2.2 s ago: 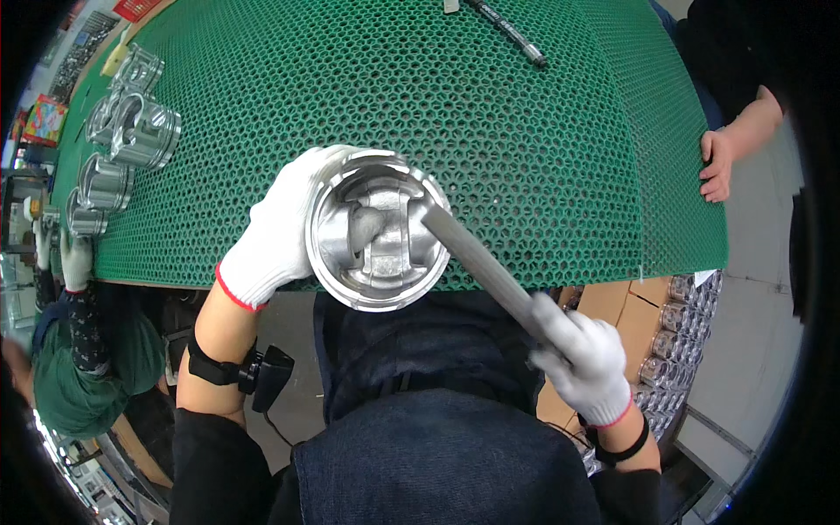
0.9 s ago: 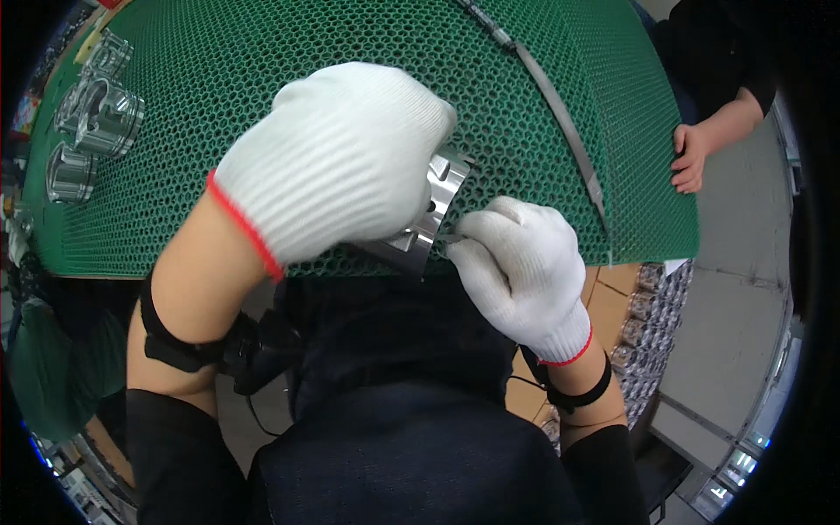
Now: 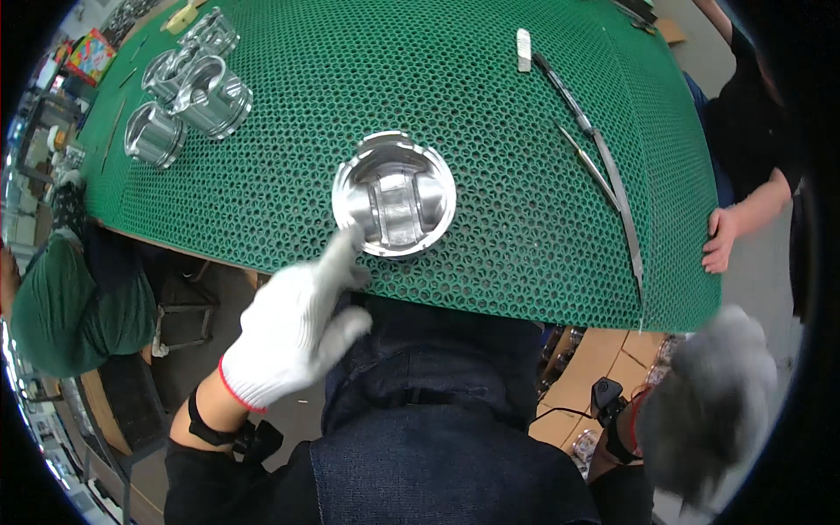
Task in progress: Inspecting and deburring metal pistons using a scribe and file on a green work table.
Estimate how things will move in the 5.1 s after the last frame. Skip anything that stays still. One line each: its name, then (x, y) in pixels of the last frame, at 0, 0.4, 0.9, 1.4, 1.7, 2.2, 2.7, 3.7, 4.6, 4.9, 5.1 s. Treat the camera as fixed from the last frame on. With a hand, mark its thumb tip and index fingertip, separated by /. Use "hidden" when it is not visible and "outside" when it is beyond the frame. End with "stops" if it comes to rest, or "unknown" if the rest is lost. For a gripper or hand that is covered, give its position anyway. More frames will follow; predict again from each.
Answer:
silver metal piston: (394, 196) (373, 181) (158, 177) (153, 138) stops
thin pointed metal scribe: (591, 168) (591, 168) (591, 168) (591, 168) (591, 168) (591, 168) (591, 168) hidden hidden (613, 258) (604, 269)
silver metal piston: hidden hidden hidden hidden hidden hidden hidden (438, 166) (363, 251) (370, 273) (360, 273)
silver metal piston: hidden hidden hidden hidden hidden hidden hidden (370, 82) (359, 97) stops
silver metal piston: hidden hidden hidden hidden hidden hidden hidden (560, 105) (489, 116) stops
silver metal piston: hidden hidden hidden hidden hidden hidden hidden (461, 30) (427, 64) stops
left hand: (353, 317)/(357, 232) (375, 248)/(376, 213) (161, 189)/(143, 169) (544, 319)/(604, 277) (599, 346)/(648, 334) (604, 340)/(637, 307) (625, 350)/(655, 332) (260, 305)/(259, 281) (375, 323)/(364, 278) (382, 334)/(377, 289) (350, 304)/(345, 264)

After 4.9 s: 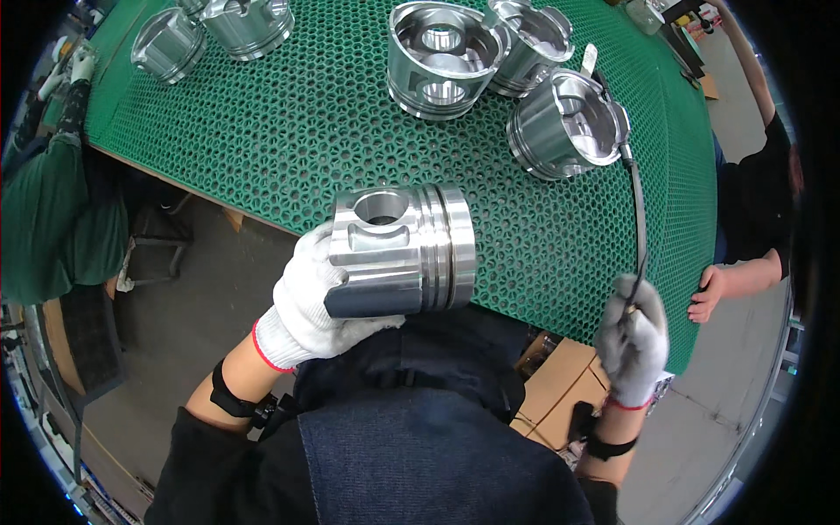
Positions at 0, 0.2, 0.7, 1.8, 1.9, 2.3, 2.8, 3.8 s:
thin pointed metal scribe: (634, 297) (623, 304) (590, 296) (531, 288) (510, 325) (605, 339) (564, 243) (594, 284)
silver metal piston: (400, 251) (397, 250) (430, 183) (522, 244) (505, 255) (523, 235) (558, 221) (526, 240)
left hand: (395, 319)/(408, 271) (383, 285)/(376, 235) (392, 252)/(394, 195) (472, 307)/(503, 295) (464, 325)/(497, 309) (475, 325)/(480, 291) (499, 251)/(529, 231) (447, 294)/(501, 192)
right hand: (637, 309)/(618, 276) (634, 312)/(612, 277) (594, 307)/(586, 269) (538, 306)/(538, 268) (536, 329)/(506, 313) (620, 315)/(588, 287) (586, 285)/(586, 244) (593, 294)/(582, 266)

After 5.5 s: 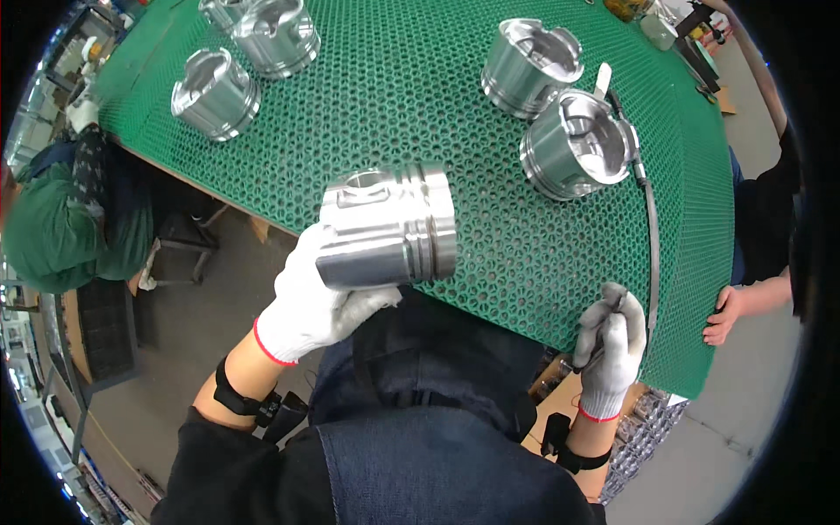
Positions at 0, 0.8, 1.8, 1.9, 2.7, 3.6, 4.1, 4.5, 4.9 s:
thin pointed metal scribe: (601, 336) hidden (506, 348) (529, 394) hidden (548, 279) (580, 352) (571, 316) (531, 328)
silver metal piston: (387, 227) (429, 205) (489, 275) (484, 276) (507, 226) (488, 258) (508, 260) (572, 314) (564, 291)
left hand: (389, 297)/(387, 254) (386, 245)/(388, 194) (456, 339)/(481, 325) (452, 349)/(480, 334) (469, 276)/(473, 250) (451, 321)/(451, 273) (463, 230)/(493, 185) (524, 287)/(577, 260) (540, 251)/(564, 222)
right hand: (608, 317)/(603, 287) outside/(348, 516) (523, 349)/(501, 339) (520, 360)/(487, 357) (618, 296)/(619, 248) (555, 293)/(551, 278) (574, 365)/(564, 341) (566, 332)/(571, 312) (539, 344)/(540, 330)

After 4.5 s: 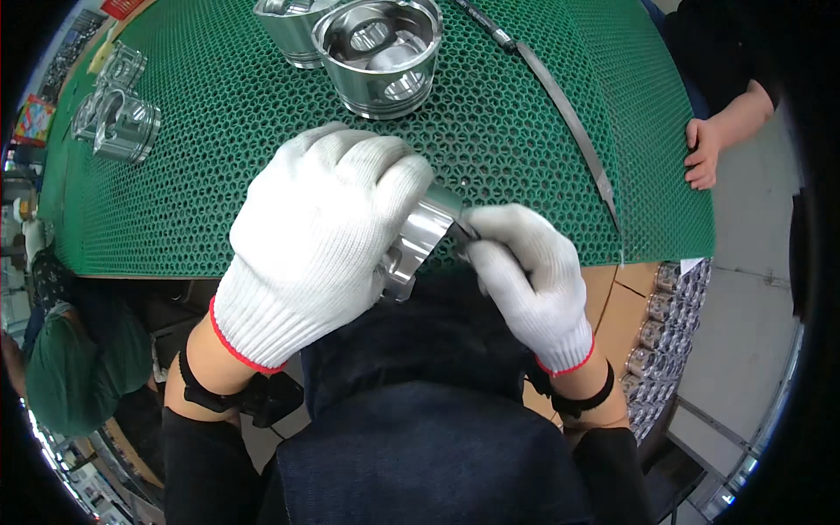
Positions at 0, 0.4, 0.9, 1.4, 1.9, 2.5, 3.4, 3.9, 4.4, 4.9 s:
thin pointed metal scribe: (466, 232) (424, 265) (479, 226) (518, 197) (521, 208) (526, 200) (486, 259) (452, 305) (510, 291) (469, 243)
silver metal piston: (417, 236) (416, 212) (140, 204) (97, 193) (97, 193) (97, 193) hidden hidden hidden hidden
silver metal piston: (379, 56) (379, 56) (379, 56) (379, 56) (308, 208) (331, 237) (320, 187) (311, 214) (297, 197) (335, 160)
left hand: (387, 227)/(424, 170) (396, 180)/(411, 137) (121, 191)/(127, 175) (310, 150)/(352, 51) (326, 275)/(309, 236) (349, 312)/(330, 263) (306, 180)/(303, 163) (342, 301)/(338, 273) (314, 282)/(270, 220) (344, 225)/(332, 194)
right hand: (470, 252)/(463, 228) (446, 278)/(434, 263) (544, 217)/(536, 192) (523, 210)/(522, 185) (524, 216)/(519, 188) (533, 207)/(523, 182) (446, 191)/(398, 159) (409, 257)/(366, 277) (502, 261)/(460, 239) (441, 189)/(417, 161)

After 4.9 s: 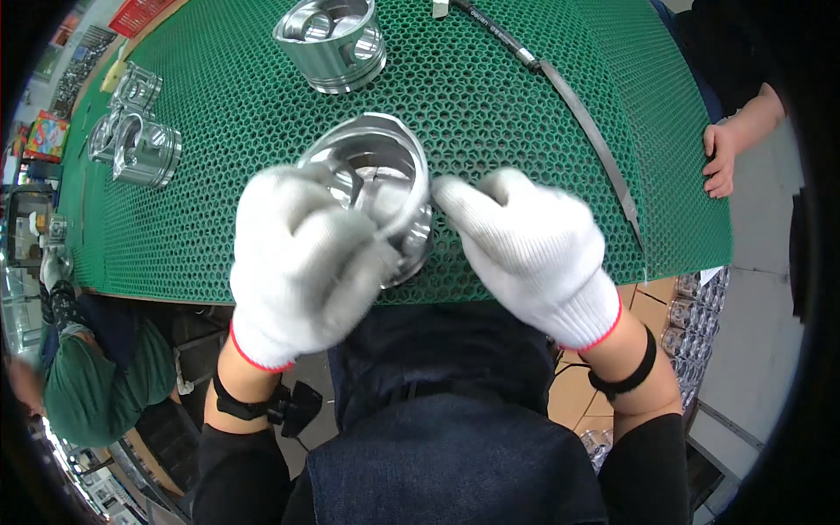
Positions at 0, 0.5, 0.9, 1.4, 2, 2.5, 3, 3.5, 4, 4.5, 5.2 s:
thin pointed metal scribe: (504, 275) (460, 227) (483, 249) (508, 274) (476, 303) (480, 357) (547, 214) hidden hidden hidden hidden
silver metal piston: (370, 194) (377, 237) (383, 230) (466, 260) (481, 238) (472, 243) (300, 223) (160, 235) (105, 246) stops
left hand: (381, 258)/(370, 230) (379, 299)/(350, 251) (300, 273)/(286, 201) (447, 260)/(478, 199) (445, 215)/(468, 170) (443, 226)/(480, 132) (326, 374)/(330, 304) (190, 234)/(170, 222) (322, 412)/(321, 400) (403, 492)/(409, 483) (414, 481)/(419, 470)
right hand: (475, 217)/(451, 191) (481, 246)/(468, 219) (520, 307)/(503, 280) (515, 286)/(506, 265) (494, 308)/(491, 296) (492, 353)/(453, 316) (553, 227)/(545, 190) (556, 220)/(547, 183) (543, 214)/(539, 182) (551, 208)/(545, 173) (552, 204)/(547, 170)

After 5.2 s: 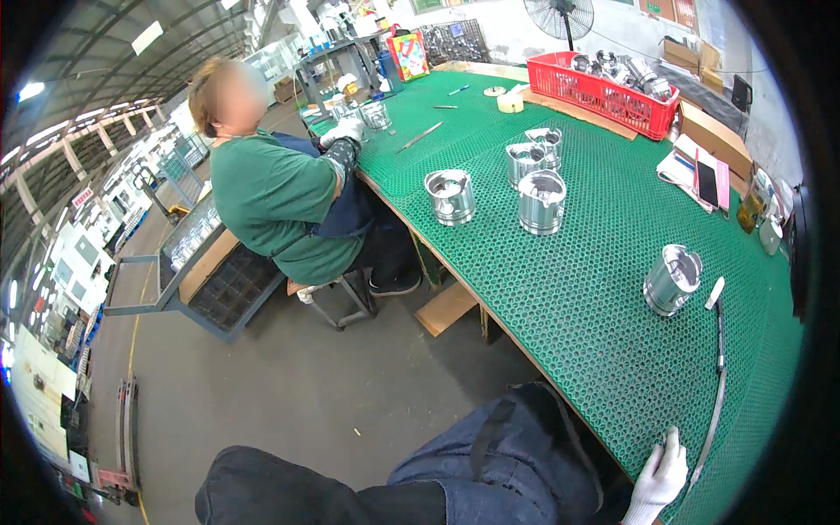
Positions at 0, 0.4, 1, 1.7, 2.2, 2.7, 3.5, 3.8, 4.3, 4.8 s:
thin pointed metal scribe: hidden (654, 451) (648, 457) (649, 452) hidden hidden hidden hidden (651, 390) (594, 458)
silver metal piston: (672, 280) (672, 280) (672, 280) (640, 281) (586, 378) (594, 371) (613, 325) (622, 349) (634, 372) (615, 385)
left hand: outside (382, 512)/(387, 509) (352, 463)/(362, 456) (634, 315)/(628, 297) (538, 404)/(554, 385) (584, 383)/(591, 376) (603, 356)/(612, 338) (580, 379)/(606, 345) (639, 355)/(644, 345) (575, 429)/(600, 413)
right hand: (661, 451)/(677, 428) (651, 445)/(668, 423) (647, 453)/(665, 433) (643, 454)/(661, 433) (661, 462)/(677, 434) unknown

